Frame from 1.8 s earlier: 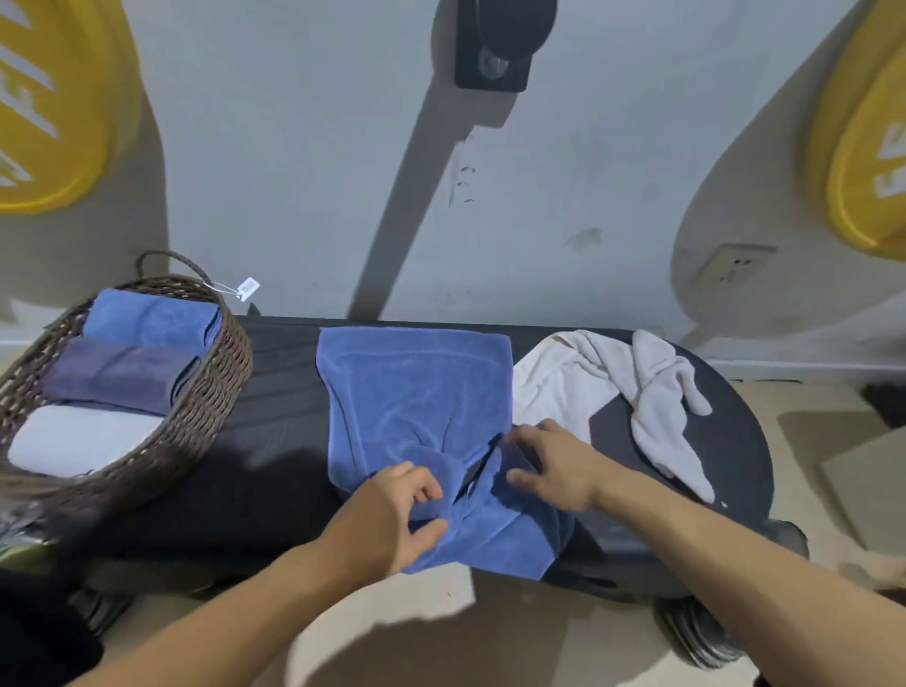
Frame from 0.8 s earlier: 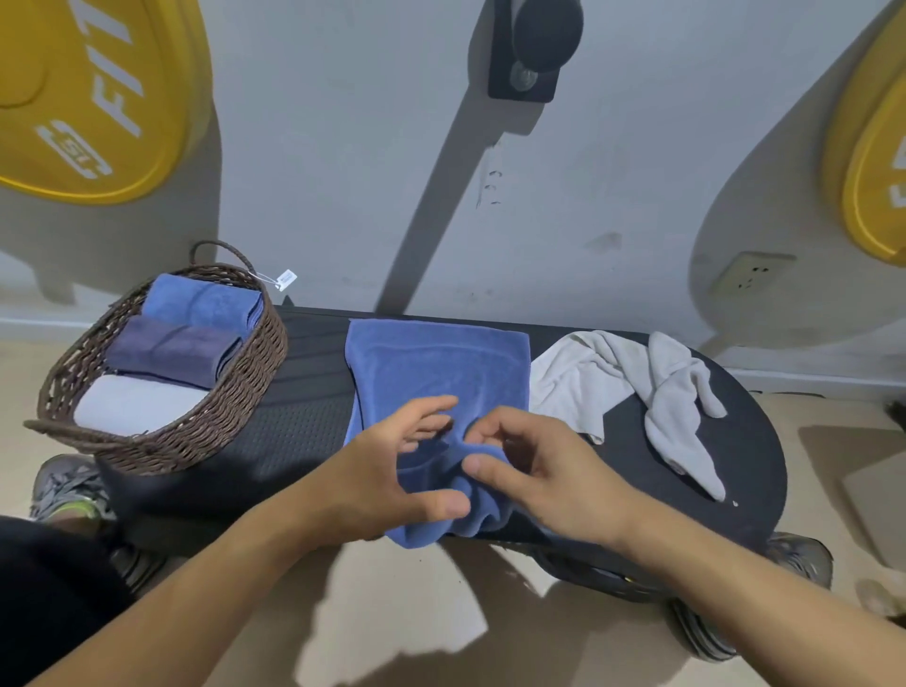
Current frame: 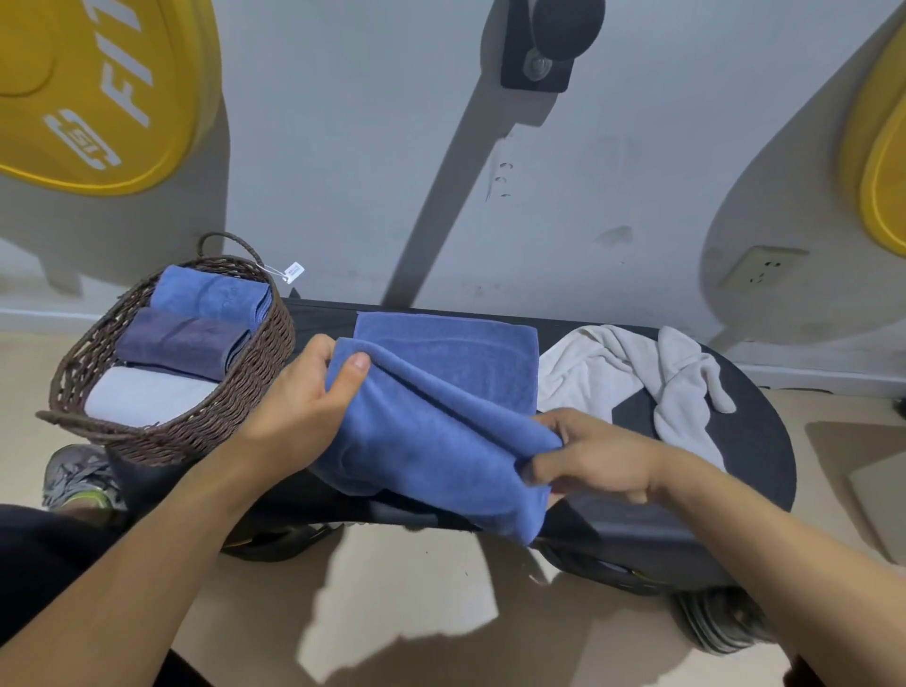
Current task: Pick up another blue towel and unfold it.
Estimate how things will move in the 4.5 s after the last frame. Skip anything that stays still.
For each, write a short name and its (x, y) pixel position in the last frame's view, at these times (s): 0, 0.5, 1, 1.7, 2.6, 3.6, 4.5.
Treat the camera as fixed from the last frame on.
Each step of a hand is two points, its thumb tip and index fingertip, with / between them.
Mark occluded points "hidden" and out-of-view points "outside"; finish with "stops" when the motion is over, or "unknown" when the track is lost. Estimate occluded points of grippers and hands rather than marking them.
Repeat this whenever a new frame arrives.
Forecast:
blue towel: (439, 418) (448, 408) (449, 409) (450, 430) (436, 429) (422, 427) (424, 423)
left hand: (360, 352)/(333, 381) (371, 357)/(360, 357) (386, 471)/(364, 454) (356, 509)/(336, 517) (349, 510)/(328, 530) (317, 497)/(313, 518) (319, 508)/(309, 508)
right hand: (527, 483)/(508, 477) (535, 359)/(529, 359) (510, 457)/(529, 436) (578, 515)/(590, 504) (384, 349)/(398, 343) (365, 327)/(374, 324) (363, 341)/(366, 332)

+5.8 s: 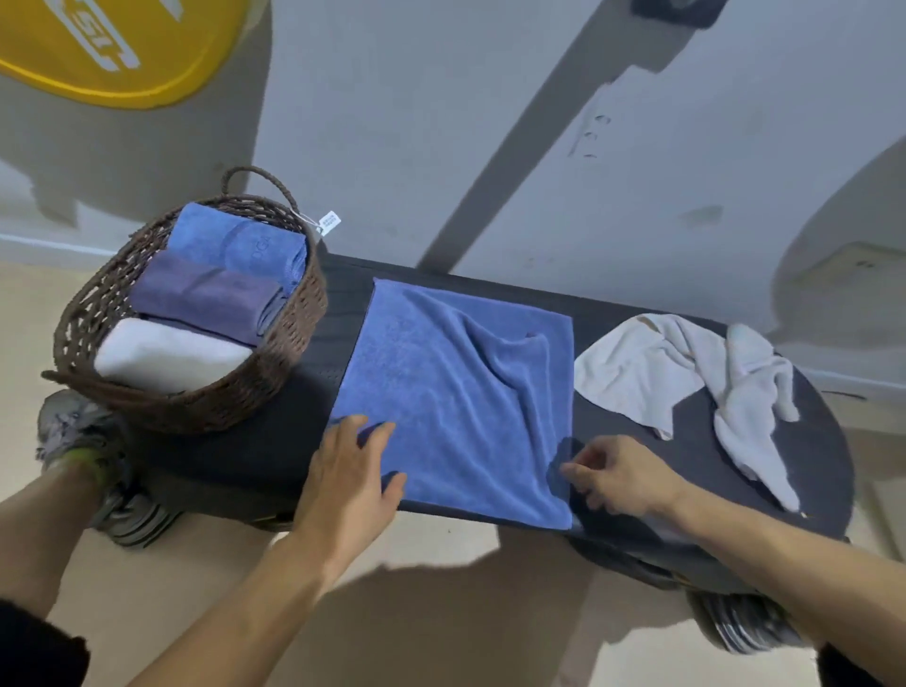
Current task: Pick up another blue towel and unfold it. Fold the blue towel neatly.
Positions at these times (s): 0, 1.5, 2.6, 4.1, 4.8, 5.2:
left hand: (402, 468)/(386, 420) (414, 348)/(413, 313) (410, 281)/(410, 283) (374, 269)/(380, 269) (406, 475)/(402, 463) (410, 507)/(410, 479)
right hand: (560, 466)/(578, 483) (542, 325)/(542, 317) (561, 313)/(569, 325) (568, 302)/(575, 317) (537, 551)/(523, 478) (529, 532)/(530, 495)

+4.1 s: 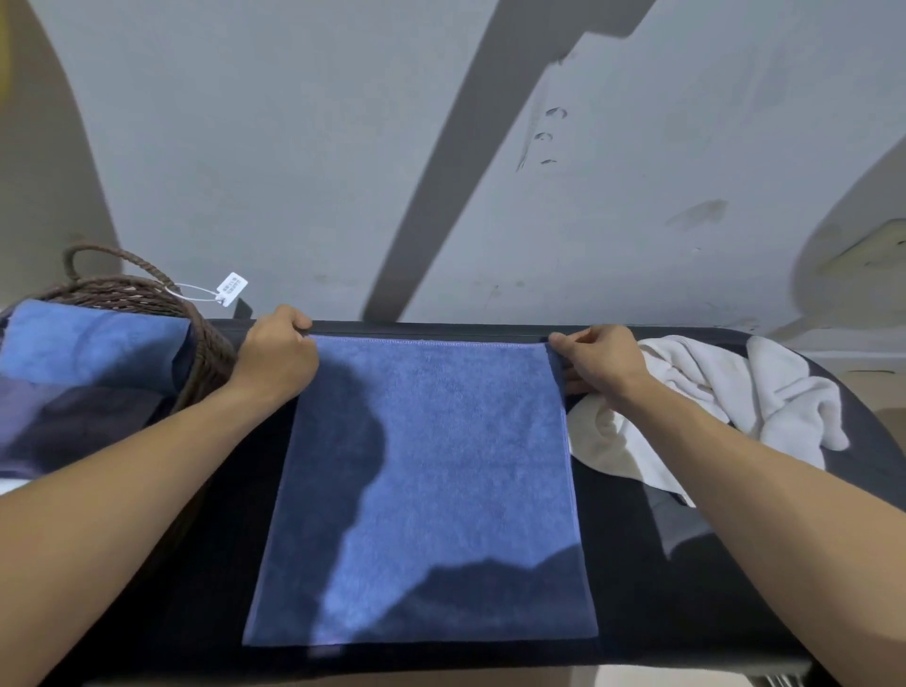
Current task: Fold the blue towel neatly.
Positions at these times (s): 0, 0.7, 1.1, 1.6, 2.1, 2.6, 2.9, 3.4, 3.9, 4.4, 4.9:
blue towel: (428, 489) (434, 507) (432, 522) (425, 509) (423, 500) (437, 526) (441, 633) (432, 540) (435, 562) (434, 554) (431, 540)
left hand: (300, 337)/(310, 333) (363, 635)/(358, 612) (373, 682)/(369, 639) (446, 648)/(435, 618) (420, 604)/(409, 610) (314, 647)/(295, 664) outside (315, 514)/(316, 526) (306, 537)/(295, 551) (302, 493)/(298, 502) (287, 470)/(280, 485)
right hand: (548, 338)/(559, 355) outside/(521, 599) outside/(533, 631) (491, 624)/(482, 619) (493, 606)/(491, 596) (550, 643)/(536, 609) outside (554, 485)/(548, 505) (566, 529)/(576, 547) (549, 485)/(563, 495) (562, 455)/(574, 480)

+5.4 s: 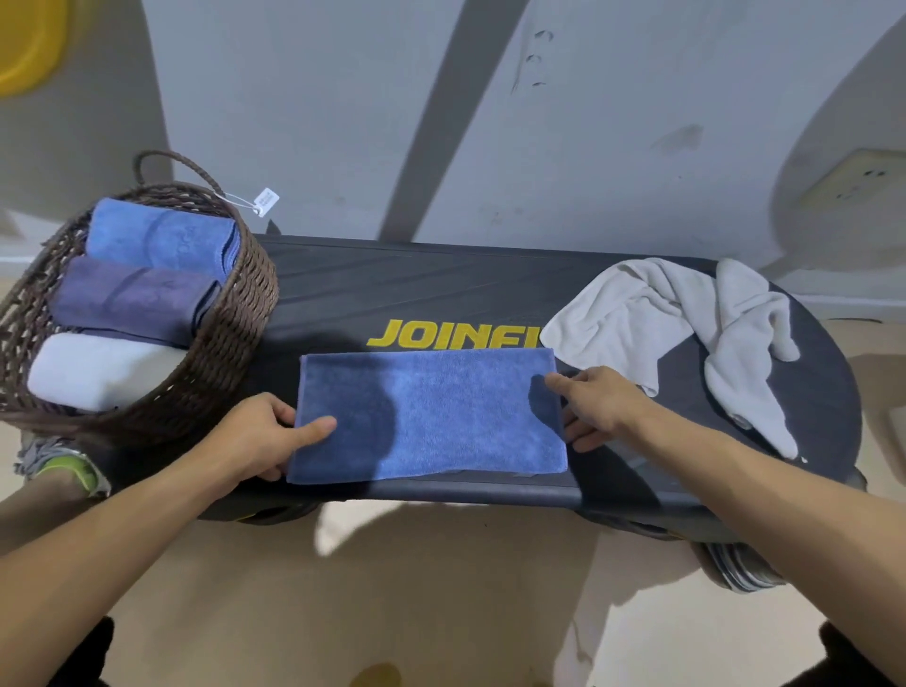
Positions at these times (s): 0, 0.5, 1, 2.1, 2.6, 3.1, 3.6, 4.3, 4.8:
blue towel: (428, 415) (427, 423) (432, 422) (456, 423) (558, 437) (497, 439) (494, 435) (484, 437) (479, 448)
left hand: (335, 420)/(302, 434) (296, 443)/(284, 450) (443, 425)/(427, 368) (448, 437)/(430, 382) (548, 440)/(527, 384) (491, 400)/(539, 408) (474, 431)/(475, 380) (434, 422)/(422, 439) (428, 446)/(408, 468)
right hand: (544, 375)/(555, 404) (555, 465)/(576, 471) (517, 432)/(562, 439) (538, 404)/(555, 394) (657, 396)/(669, 400) (476, 465)/(483, 406) (516, 473)/(527, 413) (565, 491)/(542, 471) (528, 500)/(528, 476)

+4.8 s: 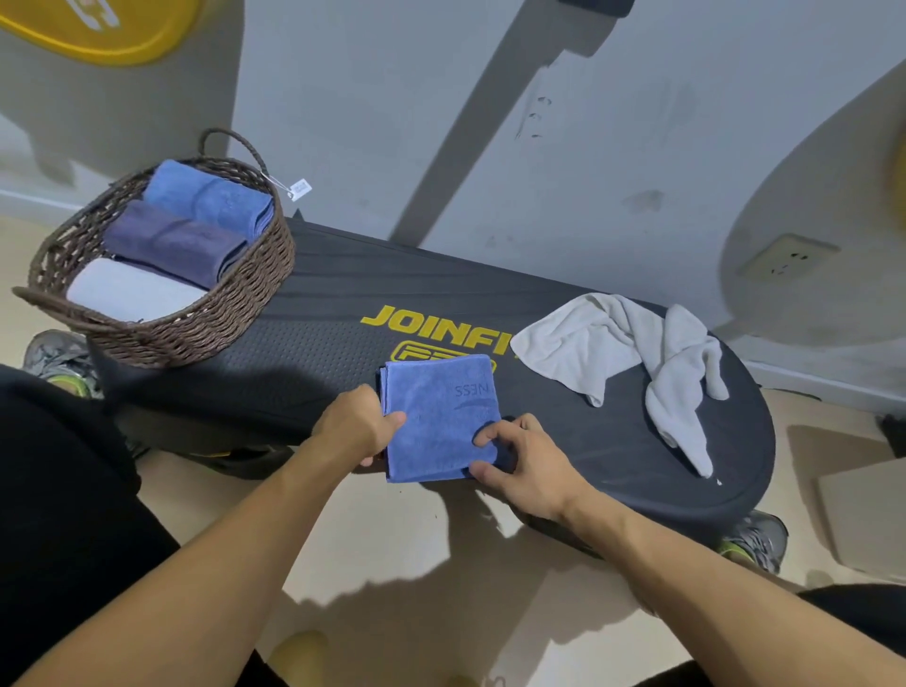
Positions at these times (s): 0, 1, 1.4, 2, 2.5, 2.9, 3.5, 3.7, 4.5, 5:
blue towel: (440, 418) (474, 382) (489, 457) (506, 427) (504, 421) (491, 443) (489, 428) (489, 426) (494, 424) (514, 412)
left hand: (397, 412)/(375, 427) (467, 408)/(464, 374) (485, 384)/(492, 362) (457, 431)/(465, 404) (449, 464)/(466, 425) (455, 415)/(446, 416) (450, 381)/(431, 404) (450, 385)/(431, 407) (458, 391)/(436, 417) (507, 373)/(495, 379)
right hand: (474, 465)/(477, 446) (486, 405)/(491, 328) (517, 469)/(525, 440) (579, 382)/(589, 381) (494, 503)/(505, 443) (522, 463)/(527, 458) (525, 417)/(540, 421) (527, 415)/(544, 421) (529, 418)/(550, 442) (539, 417)/(549, 440)

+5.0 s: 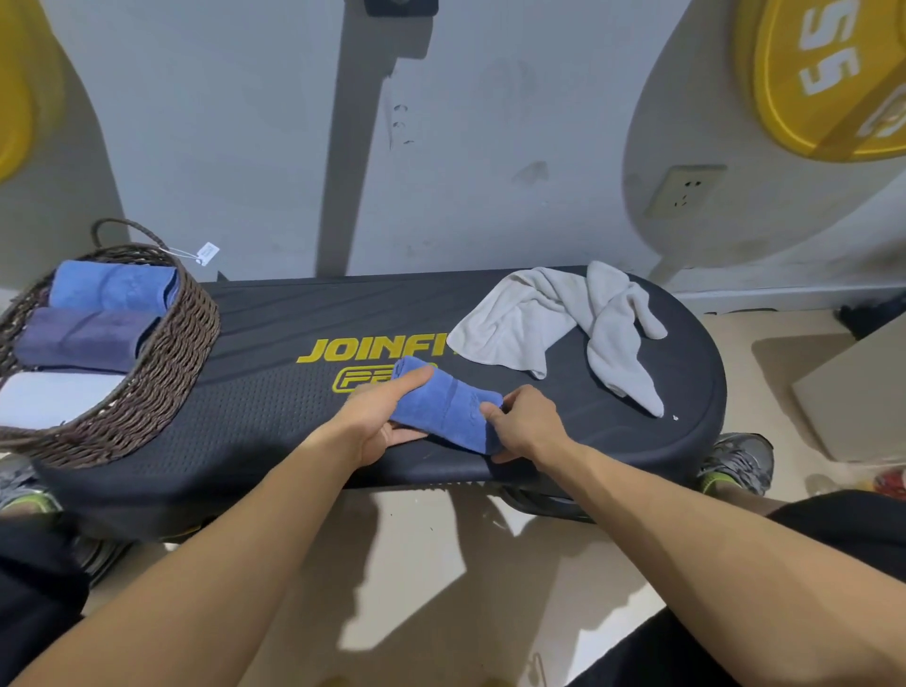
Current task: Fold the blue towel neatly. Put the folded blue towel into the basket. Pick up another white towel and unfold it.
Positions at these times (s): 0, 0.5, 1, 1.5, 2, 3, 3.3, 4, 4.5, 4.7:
blue towel: (447, 407) (379, 426) (151, 384) (16, 376) (54, 392) (65, 384) stops
white towel: (571, 312) (571, 312) (571, 312) (571, 312) (571, 312) (571, 312) (571, 312) (572, 310) (498, 347) (470, 360)
left hand: (433, 372)/(429, 380) (374, 388)/(382, 376) (135, 309)/(100, 343) outside (8, 344)/outside (22, 313)/(28, 316) (321, 343)/(318, 353) (541, 346)/(532, 331) (418, 422)/(416, 424) (330, 445)/(322, 445)
right hand: (484, 404)/(500, 424) (347, 463)/(344, 377) (153, 369)/(205, 391) (30, 359)/(66, 344) (55, 376)/(90, 363) (169, 346)/(169, 342) (438, 333)/(440, 331) (590, 349)/(615, 322) (548, 361)/(532, 339) (544, 339)/(538, 327)

